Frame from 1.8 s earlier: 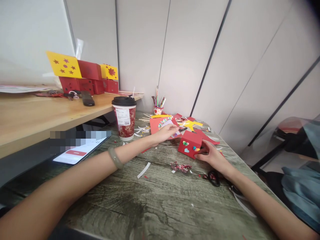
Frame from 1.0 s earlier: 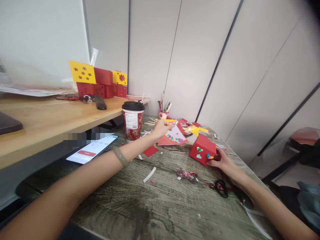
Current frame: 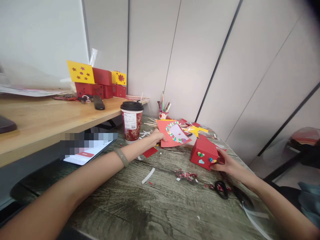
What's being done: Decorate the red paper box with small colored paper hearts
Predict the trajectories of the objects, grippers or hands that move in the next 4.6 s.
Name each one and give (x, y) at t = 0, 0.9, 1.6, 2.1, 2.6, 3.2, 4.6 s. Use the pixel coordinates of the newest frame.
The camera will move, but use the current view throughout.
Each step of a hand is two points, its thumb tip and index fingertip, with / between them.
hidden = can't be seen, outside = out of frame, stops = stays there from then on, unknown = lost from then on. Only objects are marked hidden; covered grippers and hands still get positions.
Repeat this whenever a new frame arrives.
red paper box with hearts: (204, 153) (207, 164) stops
red sheet with an arch of colored hearts: (179, 135) (198, 138) (199, 137) (201, 140) (198, 138) (192, 105) (178, 119)
purple paper heart piece: hidden (184, 165) (179, 163) (173, 168) (172, 167) (183, 135) (176, 139)
green paper heart piece: hidden (183, 157) (179, 156) (174, 159) (173, 158) hidden hidden
right hand: (209, 164)/(207, 148) (227, 147)/(222, 142) (244, 143)/(238, 150) (250, 145)/(245, 156) (246, 145)/(240, 151) (239, 142)/(231, 143) (220, 153)/(213, 149)

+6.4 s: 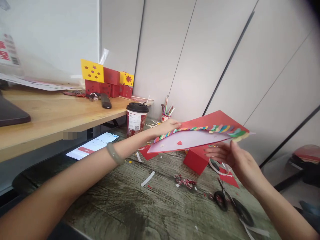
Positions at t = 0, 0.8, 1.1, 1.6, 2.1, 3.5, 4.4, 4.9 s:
red sheet with an arch of colored hearts: (179, 114) (194, 136) (199, 137) (191, 172) (193, 173) (231, 108) (223, 112) (223, 121)
purple paper heart piece: hidden hidden (171, 155) (189, 214) (190, 219) (220, 148) (218, 153) (217, 156)
right hand: (230, 140)/(210, 144) (233, 148)/(227, 156) (239, 147)/(234, 148) (237, 151)/(238, 158) (239, 150)/(240, 157) (224, 149)/(220, 152) (234, 163)/(224, 154) (224, 163)/(223, 159)

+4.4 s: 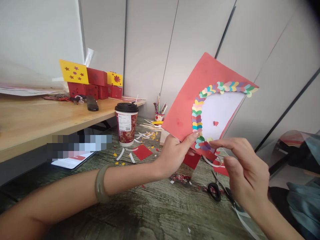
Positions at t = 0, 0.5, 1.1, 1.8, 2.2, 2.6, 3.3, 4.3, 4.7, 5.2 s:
red sheet with an arch of colored hearts: (208, 105) (208, 114) (219, 114) (226, 112) (217, 106) (229, 117) (224, 120) (210, 114) (224, 114) (216, 114)
purple paper heart piece: (206, 146) (205, 149) (213, 157) (220, 167) (208, 158) (200, 153) (200, 151) (205, 157) hidden hidden
green paper heart piece: (201, 139) (202, 140) (208, 143) (209, 144) (199, 136) (204, 144) hidden (196, 137) (202, 144) (202, 145)
left hand: (199, 133)/(202, 132) (201, 134)/(204, 141) (206, 135)/(204, 148) (206, 135)/(210, 147) (199, 130)/(199, 140) (202, 138)/(198, 152) (201, 138)/(201, 154) (193, 130)/(194, 147) (200, 138)/(202, 150) (199, 139)/(202, 151)
right hand: (220, 154)/(212, 146) (212, 154)/(211, 151) (219, 164)/(219, 159) (223, 165)/(220, 172) unknown

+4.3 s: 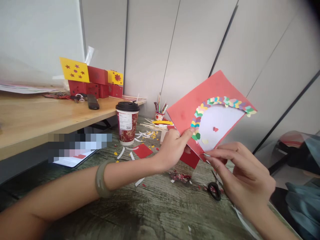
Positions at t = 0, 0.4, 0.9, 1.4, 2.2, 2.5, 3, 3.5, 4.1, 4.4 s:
red sheet with an arch of colored hearts: (213, 113) (227, 114) (218, 114) (206, 121) (209, 125) (212, 123) (200, 116) (108, 88) (101, 98) (101, 98)
green paper heart piece: (197, 137) (203, 144) (204, 145) (202, 148) (207, 151) (214, 156) (220, 152) (227, 148) (225, 142) (204, 144)
left hand: (195, 129)/(196, 146) (201, 137)/(203, 149) (200, 138)/(203, 150) (202, 139)/(205, 141) (207, 141)/(210, 140) (208, 141)/(212, 143) (198, 119)/(196, 128) (123, 66)/(128, 70) (154, 90)/(158, 89) (201, 139)/(202, 143)
right hand: (210, 157)/(207, 156) (205, 149)/(206, 150) (206, 149)/(208, 151) (205, 151)/(205, 153) (213, 155)/(212, 154) (217, 157)/(218, 158) unknown

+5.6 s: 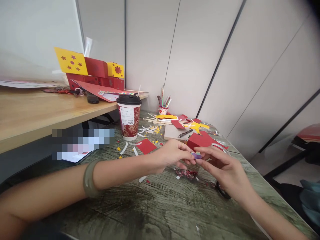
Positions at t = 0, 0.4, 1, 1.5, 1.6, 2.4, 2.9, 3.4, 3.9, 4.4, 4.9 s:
purple paper heart piece: (197, 156) (199, 156) (201, 156) (200, 157) (200, 156) (199, 159) (200, 159) (203, 159) (203, 157) (194, 155) (191, 147)
green paper heart piece: (194, 154) (197, 154) hidden hidden hidden hidden hidden (201, 158) hidden hidden hidden
left hand: (198, 157)/(200, 161) (201, 158)/(201, 158) (204, 161)/(199, 157) (201, 163)/(198, 152) (203, 165)/(200, 150) (205, 166)/(200, 158) (205, 166)/(203, 159) (203, 164)/(201, 156) (202, 158)/(200, 157) (192, 154)/(191, 156) (190, 147)/(188, 147)
right hand: (198, 161)/(194, 151) (200, 161)/(199, 151) (204, 158)/(203, 156) (202, 159)/(202, 156) (203, 158)/(203, 153) (201, 159)/(199, 155) (200, 160)/(199, 166) (205, 162)/(205, 164) (206, 162)/(205, 156) (217, 147)/(214, 148) (215, 148)/(213, 146)

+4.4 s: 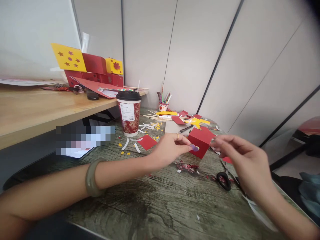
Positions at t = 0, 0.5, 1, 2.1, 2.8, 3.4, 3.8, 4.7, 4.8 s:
purple paper heart piece: (194, 148) (192, 142) (201, 145) (201, 167) (205, 166) (204, 175) stops
green paper heart piece: hidden hidden (197, 143) (190, 154) (189, 162) (194, 160) (199, 158) (201, 153) (202, 153)
left hand: (193, 148)/(192, 149) (191, 142)/(189, 142) (201, 146)/(196, 146) (189, 155)/(188, 156) (186, 158)/(187, 161) (193, 163)/(190, 162) (199, 155)/(197, 161) (201, 155)/(199, 156) (202, 155)/(199, 157)
right hand: (217, 140)/(215, 141) (216, 142)/(214, 140) (203, 149)/(203, 150) (205, 165)/(204, 170) (207, 165)/(206, 169) (202, 164)/(198, 167) (205, 162)/(198, 164) (207, 157)/(204, 159) (208, 156)/(205, 159)

